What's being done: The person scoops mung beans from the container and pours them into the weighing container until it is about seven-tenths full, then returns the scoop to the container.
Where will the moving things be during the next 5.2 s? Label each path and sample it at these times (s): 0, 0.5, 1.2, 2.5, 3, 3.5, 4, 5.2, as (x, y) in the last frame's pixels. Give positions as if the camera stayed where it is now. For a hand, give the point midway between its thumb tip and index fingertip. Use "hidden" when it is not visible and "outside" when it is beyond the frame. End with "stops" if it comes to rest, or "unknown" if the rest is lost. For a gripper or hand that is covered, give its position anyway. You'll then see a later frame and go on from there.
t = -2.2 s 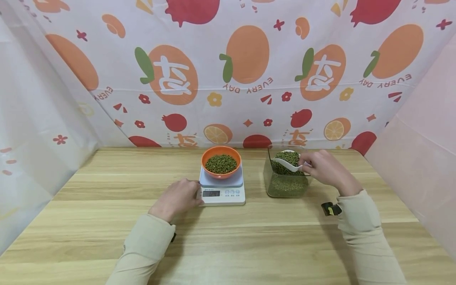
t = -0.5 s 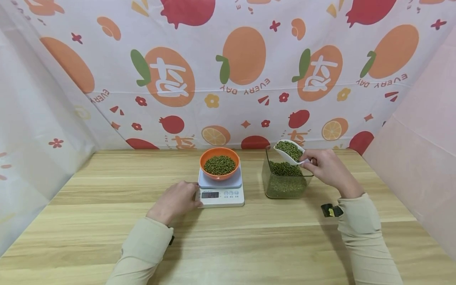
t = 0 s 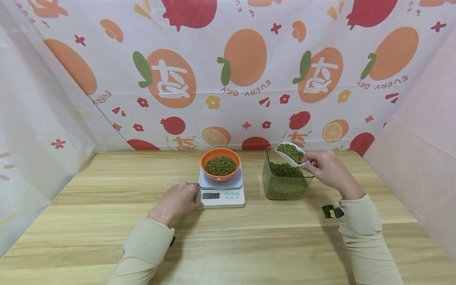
white plastic scoop: (291, 154) (290, 156) (290, 155) (288, 152) (285, 152) (281, 150) (277, 145) (264, 144)
right hand: (291, 167) (291, 168) (291, 167) (290, 164) (286, 164) (281, 162) (278, 157) (265, 155)

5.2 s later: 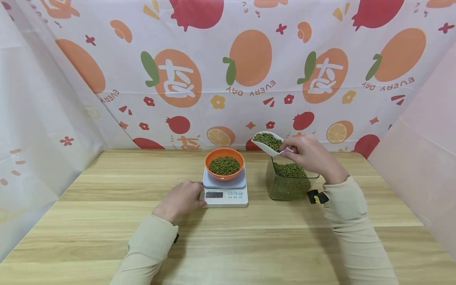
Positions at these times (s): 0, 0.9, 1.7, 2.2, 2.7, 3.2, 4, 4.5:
white plastic scoop: (268, 143) (254, 150) (248, 151) (243, 152) (239, 155) (239, 157) (238, 151) (240, 146)
right hand: (269, 154) (256, 160) (248, 160) (243, 158) (238, 161) (236, 160) (235, 151) (240, 145)

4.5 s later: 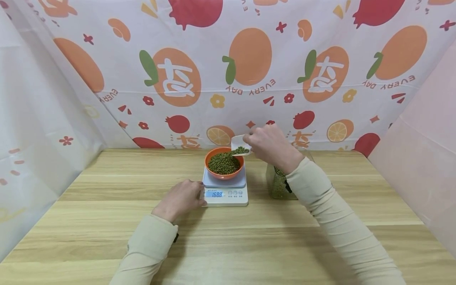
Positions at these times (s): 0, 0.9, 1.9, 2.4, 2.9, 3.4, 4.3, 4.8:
white plastic scoop: (240, 146) (238, 145) (239, 144) (242, 143) (252, 139) (254, 138) (267, 138) (272, 139)
right hand: (240, 144) (236, 143) (237, 143) (243, 145) (252, 142) (256, 142) (269, 143) (274, 143)

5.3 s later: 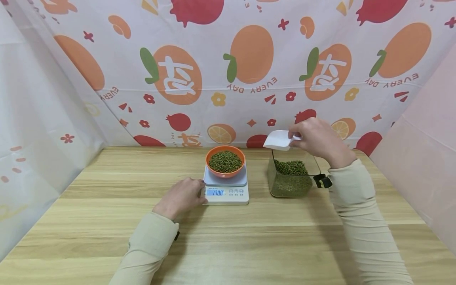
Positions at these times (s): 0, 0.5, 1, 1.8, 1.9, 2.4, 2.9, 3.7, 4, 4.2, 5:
white plastic scoop: (278, 140) (282, 141) (290, 146) (294, 158) (295, 159) (297, 167) (298, 172) (297, 177) (295, 178) (294, 178) (290, 177)
right hand: (279, 143) (283, 144) (289, 148) (291, 156) (292, 158) (294, 164) (294, 168) (293, 173) (291, 174) (289, 175) (286, 173)

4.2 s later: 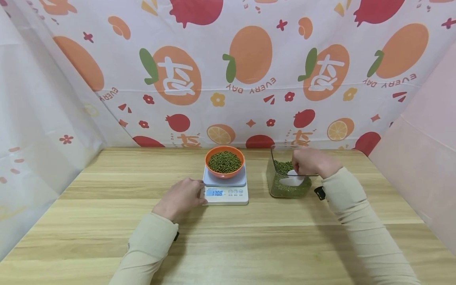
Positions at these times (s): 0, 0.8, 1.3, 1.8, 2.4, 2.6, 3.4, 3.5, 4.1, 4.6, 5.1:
white plastic scoop: (293, 178) (289, 177) (284, 172) (283, 171) (283, 167) (283, 167) (284, 166) (284, 165) (287, 163) (288, 163) (290, 157)
right hand: (289, 175) (285, 173) (279, 174) (280, 173) (280, 172) (280, 172) (282, 169) (283, 169) (287, 169) (289, 169) (292, 165)

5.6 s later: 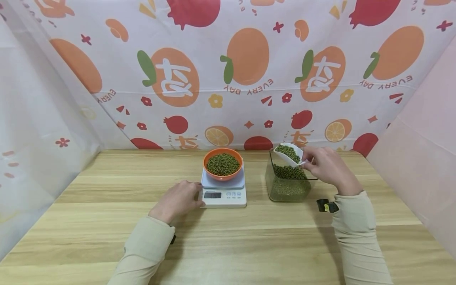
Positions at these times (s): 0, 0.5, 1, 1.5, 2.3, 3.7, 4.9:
white plastic scoop: (289, 154) (288, 153) (288, 149) (285, 147) (279, 145) (261, 142) (244, 144)
right hand: (293, 166) (293, 164) (293, 159) (289, 156) (282, 154) (266, 150) (249, 149)

